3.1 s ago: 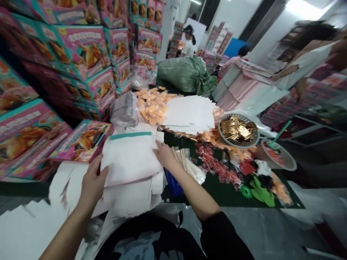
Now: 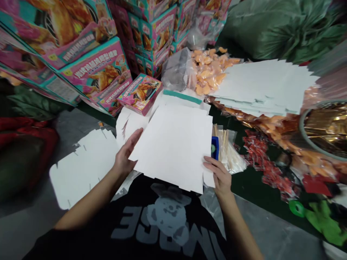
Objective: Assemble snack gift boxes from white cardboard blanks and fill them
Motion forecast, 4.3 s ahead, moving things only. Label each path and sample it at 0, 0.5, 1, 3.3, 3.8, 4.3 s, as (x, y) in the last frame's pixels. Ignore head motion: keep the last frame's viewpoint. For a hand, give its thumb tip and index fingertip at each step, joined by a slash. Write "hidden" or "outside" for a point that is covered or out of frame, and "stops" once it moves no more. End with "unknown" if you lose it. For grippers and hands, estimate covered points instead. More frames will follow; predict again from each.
white cardboard box blank with teal and pink flaps: (173, 147) (179, 142) (175, 130) (184, 116) (181, 115) (203, 95)
left hand: (136, 139)/(142, 132) (154, 155)/(157, 154) (146, 159)/(154, 155) (156, 132)/(156, 125) (157, 136)/(146, 117) (160, 130)/(138, 105)
right hand: (211, 171)/(202, 164) (209, 165)/(209, 164) (207, 163)/(202, 159) (203, 138)/(204, 137) (203, 139)/(216, 132) (206, 145)/(217, 131)

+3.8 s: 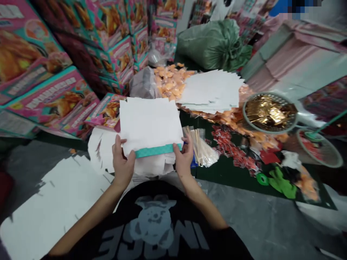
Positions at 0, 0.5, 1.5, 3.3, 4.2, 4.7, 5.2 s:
white cardboard box blank with teal and pink flaps: (152, 126) (163, 107) (182, 117) (145, 135) (141, 134) (159, 122) (180, 138)
left hand: (133, 150)/(117, 135) (132, 144)/(106, 126) (128, 164)/(126, 161) (112, 151)/(110, 149) (129, 139)/(126, 137) (143, 132)/(136, 130) (162, 146)/(153, 142)
right hand: (176, 143)/(185, 134) (177, 148)/(185, 134) (177, 166)/(190, 151) (153, 141)/(158, 132) (162, 127)/(166, 128) (171, 131)/(179, 129) (190, 146)/(194, 145)

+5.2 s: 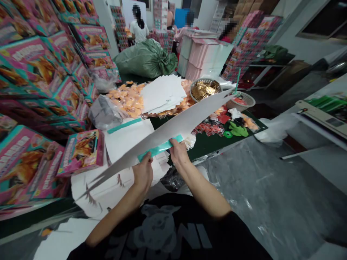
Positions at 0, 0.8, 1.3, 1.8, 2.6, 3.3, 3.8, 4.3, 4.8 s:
white cardboard box blank with teal and pink flaps: (160, 137) (160, 119) (150, 117) (149, 142) (145, 147) (141, 146) (134, 151) (134, 152) (132, 138)
left hand: (150, 151)/(141, 152) (157, 152)/(154, 156) (154, 150)/(149, 155) (117, 131)/(115, 129) (134, 177)/(127, 173) (130, 177)/(132, 176) (120, 183)/(122, 181) (112, 182)/(110, 176) (119, 167)/(118, 154)
right hand: (170, 139)/(173, 137) (178, 143)/(179, 143) (174, 144)/(176, 136) (185, 133)/(177, 123) (175, 140)/(170, 135) (163, 149)/(169, 149) (158, 155)/(161, 157) (158, 151)/(158, 151) (153, 135)/(157, 135)

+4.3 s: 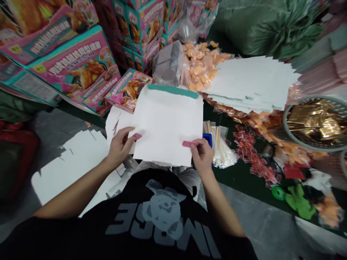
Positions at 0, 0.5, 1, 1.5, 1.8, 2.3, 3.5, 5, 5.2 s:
white cardboard box blank with teal and pink flaps: (168, 125) (176, 109) (177, 110) (178, 110) (179, 110) (186, 102) (179, 123) (170, 99) (170, 110)
left hand: (134, 135)/(136, 129) (147, 127)/(154, 115) (151, 121)/(153, 115) (155, 124)/(153, 128) (156, 123)/(151, 131) (156, 120)/(152, 118) (160, 129)/(154, 132) (157, 127)/(152, 131) (160, 130)/(154, 135)
right hand: (191, 144)/(191, 143) (198, 122)/(201, 125) (199, 136)/(197, 127) (201, 131)/(199, 137) (202, 132)/(198, 139) (201, 139)/(199, 144) (198, 138)/(199, 131) (197, 136)/(196, 129) (197, 134)/(198, 129)

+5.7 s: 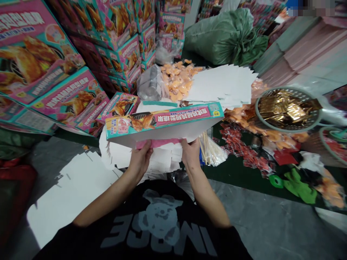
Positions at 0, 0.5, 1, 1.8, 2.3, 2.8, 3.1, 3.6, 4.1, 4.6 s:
white cardboard box blank with teal and pink flaps: (163, 128) (168, 129) (160, 122) (151, 136) (180, 126) (149, 113) (149, 102) (149, 102) (149, 102) hidden
white cardboard box blank with printed back: hidden hidden hidden hidden hidden hidden (220, 81) (231, 67) outside hidden
left hand: (152, 140)/(146, 143) (149, 139)/(146, 146) (143, 135)/(143, 140) (163, 143)/(160, 145) (167, 147)/(168, 144) (158, 134)/(157, 136) (179, 142)/(178, 143) (208, 111)/(206, 117) (343, 139)/(306, 116) outside
right hand: (181, 139)/(186, 131) (178, 142)/(180, 139) (175, 145)/(178, 140) (167, 153)/(165, 147) (177, 156)/(179, 147) (209, 121)/(212, 110) (226, 92)/(220, 89) (237, 81)/(234, 86) outside unknown

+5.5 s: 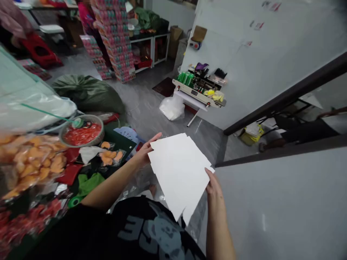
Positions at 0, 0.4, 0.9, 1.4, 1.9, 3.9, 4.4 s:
white cardboard box blank with printed back: (180, 173) (196, 137) (187, 109) (166, 83) (148, 67) (87, 23) (71, 16)
left hand: (157, 147)/(160, 137) (180, 122)/(176, 125) (172, 105)/(168, 106) (157, 82)/(155, 84) (139, 70)/(139, 71) unknown

